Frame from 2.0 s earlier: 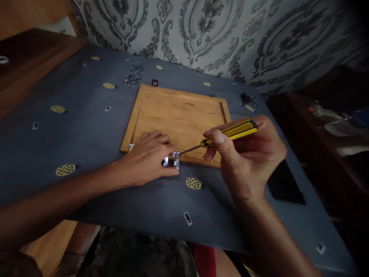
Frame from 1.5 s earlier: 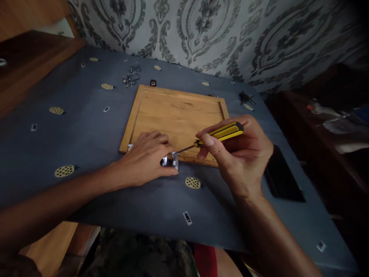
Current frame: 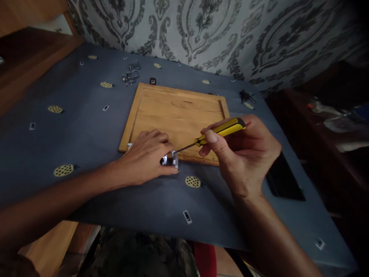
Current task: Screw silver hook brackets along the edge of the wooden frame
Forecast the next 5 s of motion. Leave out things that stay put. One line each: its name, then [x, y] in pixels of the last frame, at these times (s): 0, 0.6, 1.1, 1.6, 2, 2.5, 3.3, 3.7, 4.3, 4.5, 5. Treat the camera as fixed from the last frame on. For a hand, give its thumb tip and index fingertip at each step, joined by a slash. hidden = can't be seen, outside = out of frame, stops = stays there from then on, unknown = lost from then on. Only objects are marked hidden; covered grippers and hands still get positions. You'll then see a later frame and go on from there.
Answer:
yellow and black screwdriver: [210, 137] [207, 138] [204, 139] [212, 137] [208, 139] [206, 141] [209, 139] [207, 139] [204, 141] [222, 132] [210, 134]
right hand: [200, 132]/[216, 138] [194, 137]/[212, 138] [187, 144]/[205, 138] [206, 133]/[223, 139] [196, 138]/[214, 138] [195, 143]/[207, 140] [202, 135]/[215, 138] [193, 141]/[211, 139] [193, 143]/[208, 141] [218, 128]/[230, 131] [212, 124]/[223, 131]

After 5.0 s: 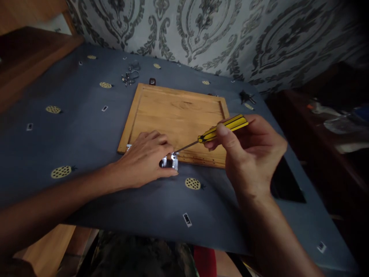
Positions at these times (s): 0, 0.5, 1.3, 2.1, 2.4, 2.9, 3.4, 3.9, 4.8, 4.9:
yellow and black screwdriver: [211, 135] [212, 136] [205, 138] [203, 129] [199, 136] [181, 146] stops
left hand: [177, 170]/[170, 158] [176, 171]/[170, 158] [175, 171]/[171, 158] [175, 171]/[169, 158] [176, 172]/[169, 159] [176, 173]/[169, 159] [177, 173]/[169, 160] [180, 176]/[170, 158] [185, 176]/[171, 158] [184, 176]/[171, 158]
right hand: [212, 125]/[224, 132] [209, 128]/[222, 134] [187, 139]/[210, 144] [209, 120]/[216, 122] [211, 128]/[216, 123] [190, 154]/[187, 158] [181, 165]/[173, 164] [172, 122]/[169, 127] [125, 98]/[126, 90] [125, 99]/[125, 91]

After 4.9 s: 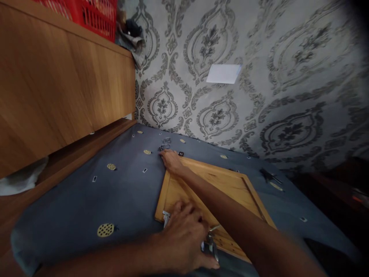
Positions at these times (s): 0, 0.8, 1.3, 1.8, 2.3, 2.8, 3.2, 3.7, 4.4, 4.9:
small metal screw: hidden hidden hidden [166, 162] [226, 214] [219, 235] [212, 238] stops
left hand: [227, 276]/[204, 240] [225, 275]/[205, 240] [219, 274]/[207, 240] [219, 273]/[207, 237] [216, 270]/[203, 239] [214, 261]/[203, 240] stops

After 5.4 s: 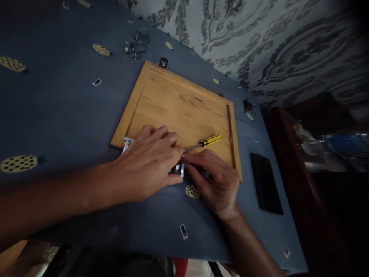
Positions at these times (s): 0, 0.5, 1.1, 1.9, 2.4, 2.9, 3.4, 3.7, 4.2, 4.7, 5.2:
yellow and black screwdriver: [203, 143] [203, 143] [203, 143] [203, 143] [203, 143] [203, 143] [203, 143] [203, 143] [203, 143] [328, 159] [246, 152]
right hand: [184, 162]/[178, 161] [184, 164]/[175, 162] [184, 164]/[177, 159] [184, 164]/[176, 162] [184, 165]/[176, 168] [184, 164]/[178, 166] [184, 165]/[179, 160] [217, 146]/[212, 135] [219, 148]/[217, 144] unknown

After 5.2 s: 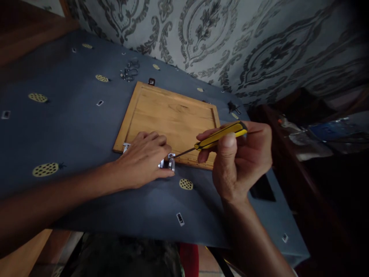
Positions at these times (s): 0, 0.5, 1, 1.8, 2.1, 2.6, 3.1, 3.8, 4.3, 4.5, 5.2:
yellow and black screwdriver: [210, 142] [206, 141] [202, 143] [194, 142] [197, 146] [201, 145] [201, 146] [217, 143] [209, 144] [207, 144] [205, 146]
right hand: [224, 134]/[227, 135] [219, 134]/[224, 135] [213, 135]/[202, 128] [204, 139]/[195, 127] [197, 145]/[199, 141] [200, 147]/[202, 138] [202, 148]/[199, 135] [221, 143]/[217, 131] [209, 143]/[207, 132] [207, 144]/[206, 134] [198, 146]/[205, 146]

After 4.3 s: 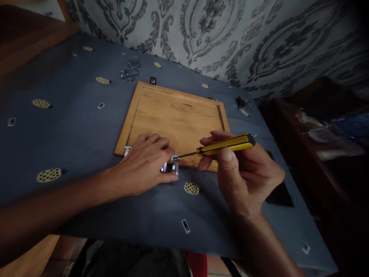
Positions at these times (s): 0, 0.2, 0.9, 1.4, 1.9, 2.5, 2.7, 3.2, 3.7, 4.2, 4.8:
yellow and black screwdriver: [214, 149] [212, 150] [210, 152] [219, 152] [217, 153] [197, 146] [197, 147] [199, 148] [203, 152] [205, 155] [222, 152]
right hand: [215, 147]/[212, 135] [213, 148]/[211, 137] [202, 150]/[210, 150] [220, 148]/[220, 148] [219, 149]/[217, 149] [198, 145]/[192, 139] [196, 143]/[195, 142] [204, 148]/[198, 134] [204, 156]/[205, 137] [201, 157]/[209, 141] [219, 150]/[228, 148]

